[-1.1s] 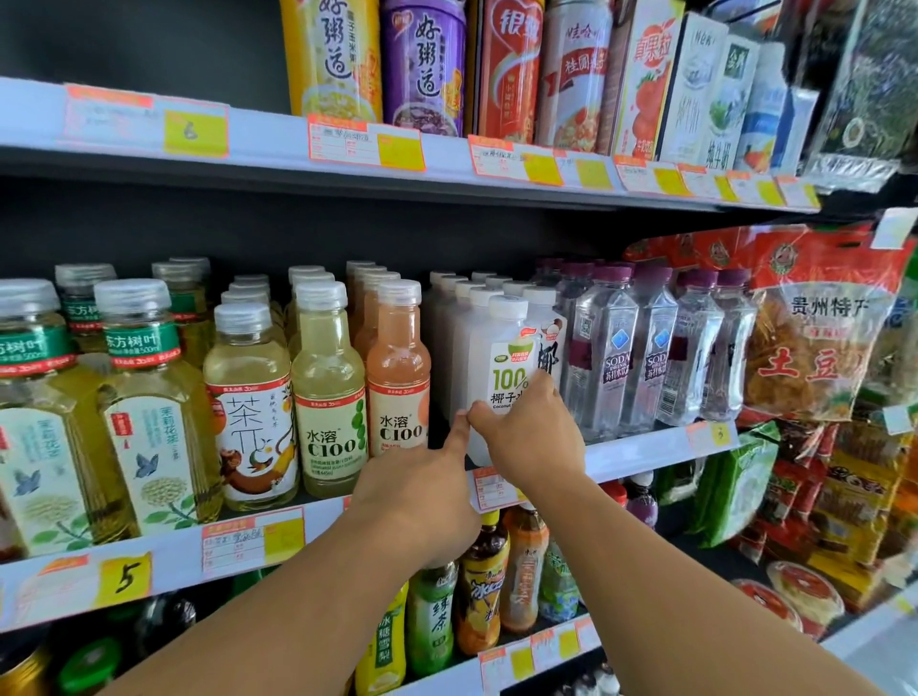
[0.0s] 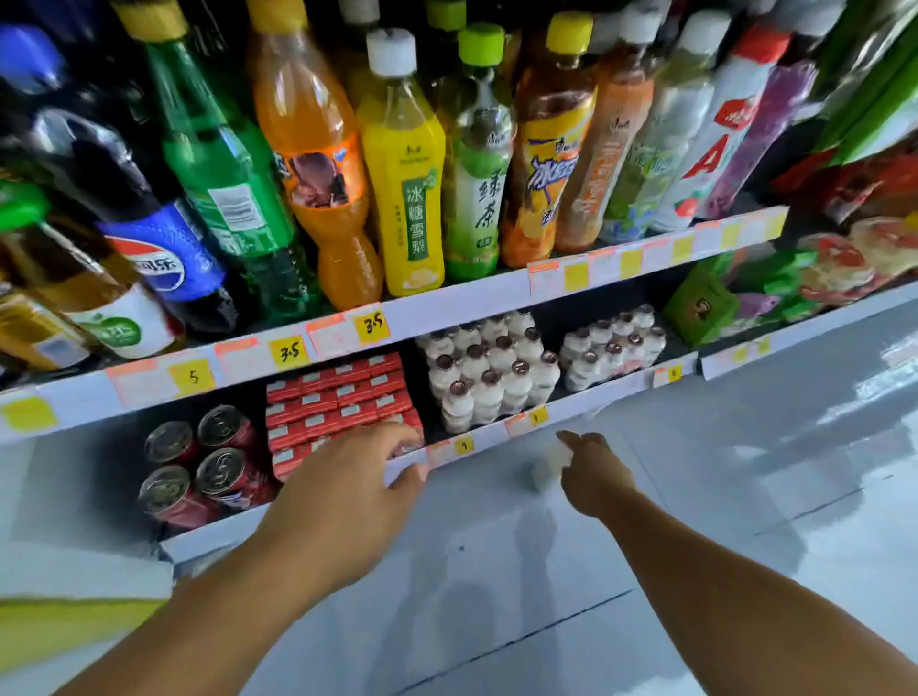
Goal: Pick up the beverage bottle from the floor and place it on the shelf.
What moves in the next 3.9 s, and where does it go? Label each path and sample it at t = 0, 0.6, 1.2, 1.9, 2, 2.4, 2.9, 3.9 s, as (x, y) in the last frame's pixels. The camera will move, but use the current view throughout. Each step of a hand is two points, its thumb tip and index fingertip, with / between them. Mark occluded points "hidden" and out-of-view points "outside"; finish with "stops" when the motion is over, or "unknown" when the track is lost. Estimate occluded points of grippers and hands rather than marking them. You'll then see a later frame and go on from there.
white coconut drink bottle with black character: (554, 465) (514, 469) hidden hidden hidden hidden outside outside
left hand: (423, 455)/(425, 431) (416, 463)/(404, 421) unknown
right hand: (570, 473)/(559, 432) (512, 453)/(509, 433) unknown

